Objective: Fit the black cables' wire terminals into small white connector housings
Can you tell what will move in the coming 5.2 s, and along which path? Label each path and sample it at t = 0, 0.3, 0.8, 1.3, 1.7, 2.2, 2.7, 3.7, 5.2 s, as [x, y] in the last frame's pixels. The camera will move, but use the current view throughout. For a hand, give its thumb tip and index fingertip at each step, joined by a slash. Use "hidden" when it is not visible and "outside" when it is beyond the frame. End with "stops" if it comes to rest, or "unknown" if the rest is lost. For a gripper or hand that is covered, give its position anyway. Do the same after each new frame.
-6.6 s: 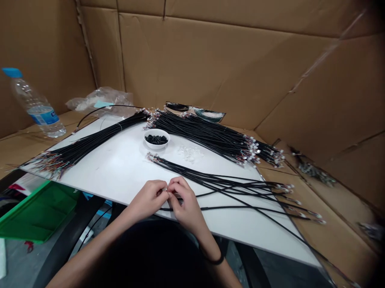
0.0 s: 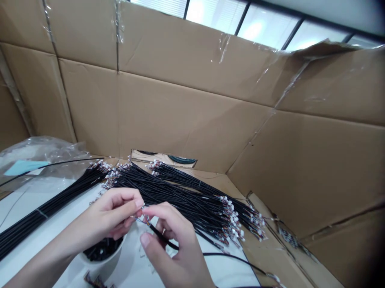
black cable with white connector: [211, 254] [207, 249] [214, 251] [218, 249] [217, 248] [213, 244] stops
left hand: [148, 199]/[133, 220] [151, 204]/[137, 225] [148, 208]/[136, 230] [150, 216]/[139, 239] [151, 220]/[141, 244] [152, 218]/[137, 244] [153, 222]/[136, 249] stops
right hand: [142, 237]/[136, 215] [140, 231]/[136, 230] [159, 223]/[158, 235] [158, 240]/[164, 246] [157, 245]/[164, 249] [156, 242]/[165, 248] [154, 243]/[166, 253] [154, 242]/[167, 253] [152, 244]/[164, 255]

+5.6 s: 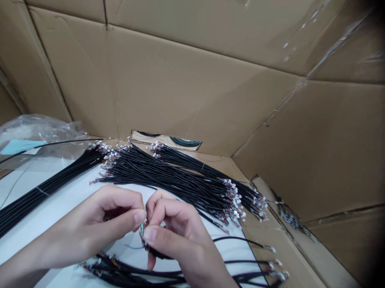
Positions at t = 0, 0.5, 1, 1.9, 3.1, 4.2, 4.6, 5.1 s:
left hand: [149, 215]/[135, 241] [149, 219]/[143, 248] [148, 206]/[133, 237] [146, 198]/[128, 223] [141, 206]/[123, 237] [151, 210]/[127, 231] stops
right hand: [142, 239]/[157, 245] [139, 237]/[151, 238] [138, 229]/[147, 234] [137, 226]/[140, 234] [146, 215]/[154, 228] [157, 221]/[147, 238] stops

